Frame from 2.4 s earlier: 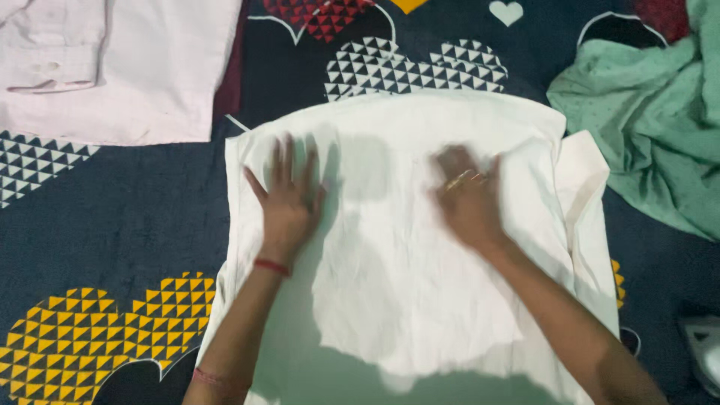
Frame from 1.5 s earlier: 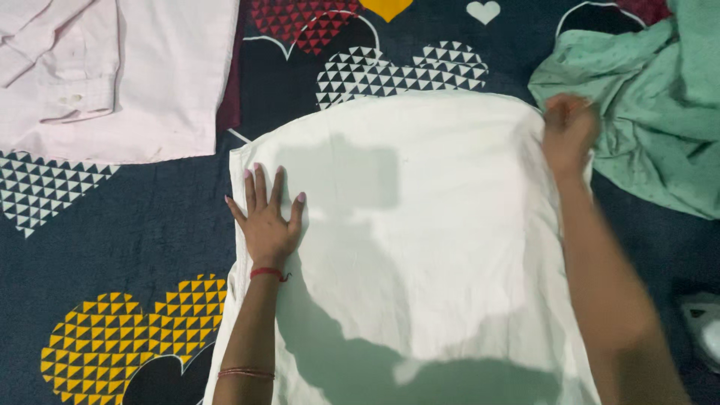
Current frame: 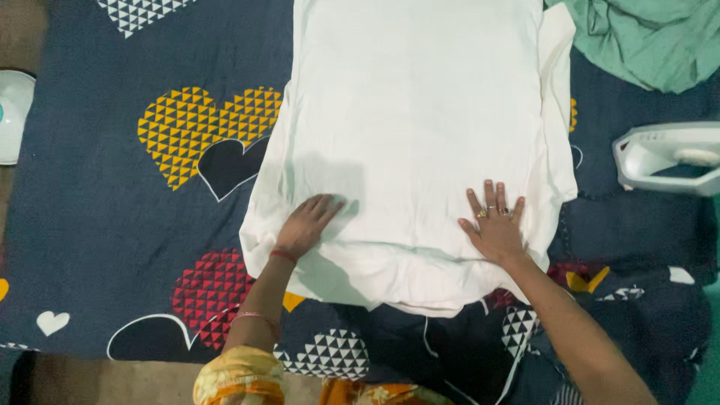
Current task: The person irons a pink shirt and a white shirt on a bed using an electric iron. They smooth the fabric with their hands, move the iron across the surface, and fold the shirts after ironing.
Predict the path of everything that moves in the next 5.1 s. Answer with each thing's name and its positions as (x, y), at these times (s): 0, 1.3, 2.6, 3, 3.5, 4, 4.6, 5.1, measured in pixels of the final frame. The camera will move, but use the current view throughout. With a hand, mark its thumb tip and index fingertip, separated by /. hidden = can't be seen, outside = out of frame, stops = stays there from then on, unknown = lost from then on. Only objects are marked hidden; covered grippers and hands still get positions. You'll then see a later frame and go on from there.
white shirt: (416, 135) (410, 155) (409, 149) (394, 158) (393, 152) (395, 139) (406, 159) (406, 159)
left hand: (319, 219)/(340, 196) (323, 281)/(324, 274) (355, 294)/(357, 289) (345, 315)/(358, 293) (251, 200)/(230, 186) (218, 194)/(205, 192) (383, 204)/(373, 176) (409, 197)/(393, 166)
right hand: (461, 222)/(470, 191) (473, 292)/(467, 280) (446, 309)/(434, 290) (479, 315)/(457, 292) (420, 241)/(415, 227) (361, 243)/(358, 213) (493, 218)/(517, 202) (516, 180)/(539, 169)

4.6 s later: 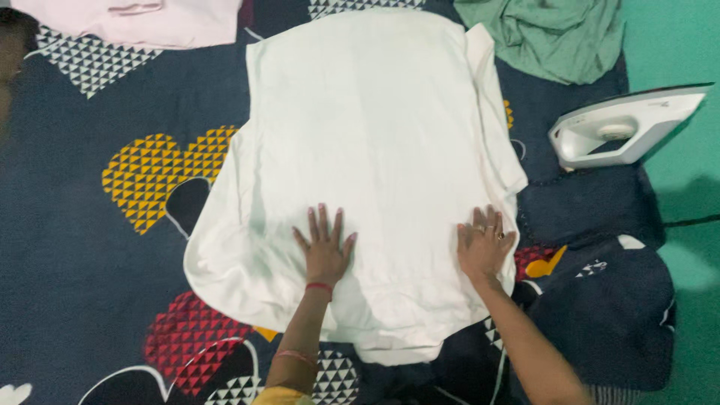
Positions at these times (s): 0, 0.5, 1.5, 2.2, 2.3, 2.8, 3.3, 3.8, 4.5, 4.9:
white and grey corded electric iron: (619, 129) (619, 129) (635, 133) (674, 56) (680, 58) outside (502, 101) (423, 133) (414, 77) (415, 56)
left hand: (355, 235)/(339, 209) (378, 223)/(356, 196) (524, 186)/(517, 151) (510, 213)/(505, 165) (523, 211)/(520, 169) (607, 195)/(617, 192) (549, 245)/(559, 247) (384, 150)/(379, 125) (372, 113)/(359, 92) (357, 83)/(341, 61)
right hand: (459, 227)/(477, 208) (472, 188)/(489, 174) (636, 130)/(653, 138) (682, 31)/(719, 40) (691, 36)/outside outside (500, 75)/(528, 72) (412, 112)/(436, 105) (406, 58)/(428, 50) (413, 31)/(437, 25)

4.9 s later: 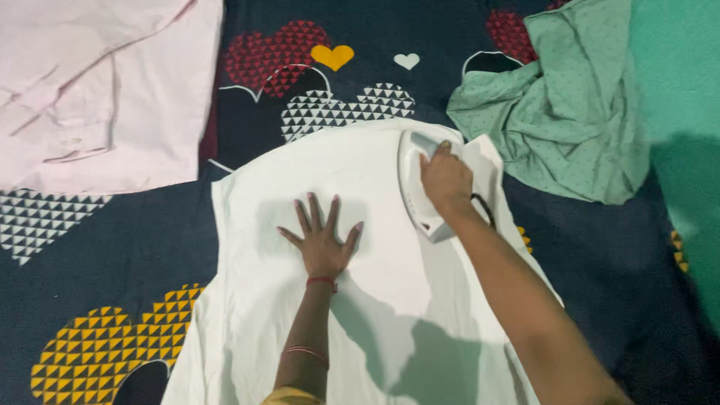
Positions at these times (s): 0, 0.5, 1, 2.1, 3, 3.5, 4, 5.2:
white and grey corded electric iron: (428, 185) (443, 167) (433, 192) (427, 197) (371, 169) (361, 196) (350, 188) (264, 185)
left hand: (359, 226)/(335, 198) (355, 211)/(328, 183) (351, 207)/(325, 180) (353, 206)/(326, 179) (350, 212)/(324, 185) (333, 208)/(319, 185) (306, 207)/(288, 184) (222, 229)/(206, 201)
right hand: (422, 155)/(450, 144) (440, 142)/(469, 130) (429, 173)/(455, 166) (419, 174)/(450, 160) (361, 144)/(385, 131) (351, 175)/(377, 158) (336, 167)/(361, 148) (249, 165)/(275, 143)

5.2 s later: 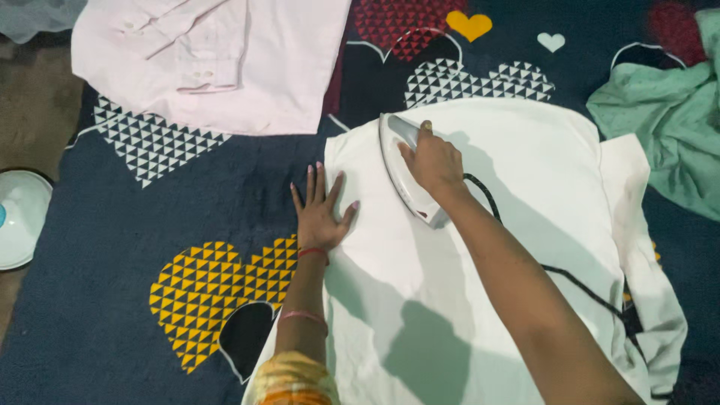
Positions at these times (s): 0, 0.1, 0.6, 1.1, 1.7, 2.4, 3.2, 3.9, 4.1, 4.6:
white and grey corded electric iron: (409, 169) (407, 190) (372, 176) (352, 185) (356, 196) (392, 221) (421, 260) (490, 278) (493, 257) (517, 285)
left hand: (356, 205)/(343, 174) (352, 201)/(337, 171) (330, 202)/(323, 172) (324, 199)/(319, 169) (328, 194)/(319, 171) (329, 196)/(321, 173) (388, 226)/(380, 200) (400, 240)/(391, 211) stops
right hand: (402, 146)/(430, 125) (400, 170)/(425, 150) (362, 153)/(388, 138) (341, 161)/(370, 144) (347, 172)/(377, 155) (389, 199)/(418, 189) (414, 240)/(440, 230) (491, 257)/(522, 253) (497, 233)/(528, 230) (523, 265)/(553, 266)

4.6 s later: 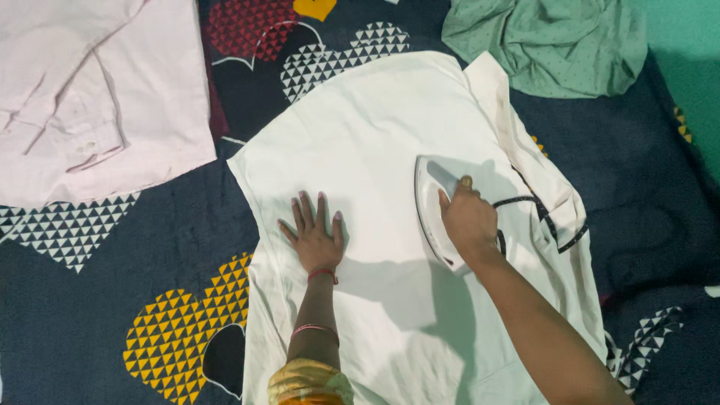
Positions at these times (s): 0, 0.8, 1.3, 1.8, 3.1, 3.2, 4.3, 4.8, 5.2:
white and grey corded electric iron: (446, 213) (465, 175) (503, 198) (525, 243) (492, 270) (490, 277) (390, 251) (356, 263) (359, 302)
left hand: (338, 215)/(321, 194) (341, 218)/(324, 196) (398, 229)/(382, 207) (413, 229)/(390, 205) (394, 281)/(367, 260) (389, 291)/(364, 270) (368, 297)/(348, 277) (351, 319)/(333, 298) (347, 327)/(327, 299)
right hand: (443, 194)/(468, 185) (459, 153)/(488, 141) (502, 175)/(533, 169) (526, 228)/(558, 218) (480, 260)/(501, 242) (481, 268)/(498, 253) (371, 235)/(393, 213) (334, 249)/(356, 222) (345, 294)/(367, 268)

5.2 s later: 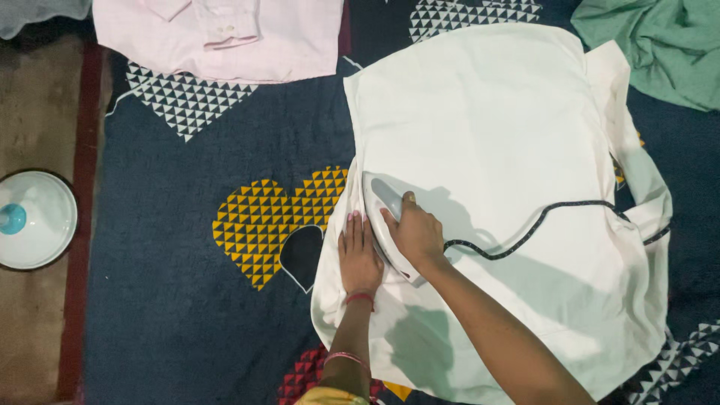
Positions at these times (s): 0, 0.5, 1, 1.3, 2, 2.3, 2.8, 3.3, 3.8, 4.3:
white and grey corded electric iron: (394, 225) (405, 258) (404, 253) (421, 286) (456, 276) (455, 303) (460, 248) (483, 254) (501, 273) (531, 286)
left hand: (371, 249)/(363, 216) (362, 246)/(357, 214) (369, 243)/(359, 218) (366, 242)/(357, 217) (361, 238)/(353, 214) (354, 240)/(356, 211) (402, 247)/(399, 218) stops
right hand: (384, 212)/(411, 199) (395, 244)/(422, 236) (397, 239)/(423, 228) (418, 274)/(445, 268) (453, 259)/(483, 254) (455, 291)/(478, 276) (467, 230)/(494, 224) (490, 234)/(520, 233) (510, 258)/(537, 259) (546, 270)/(576, 273)

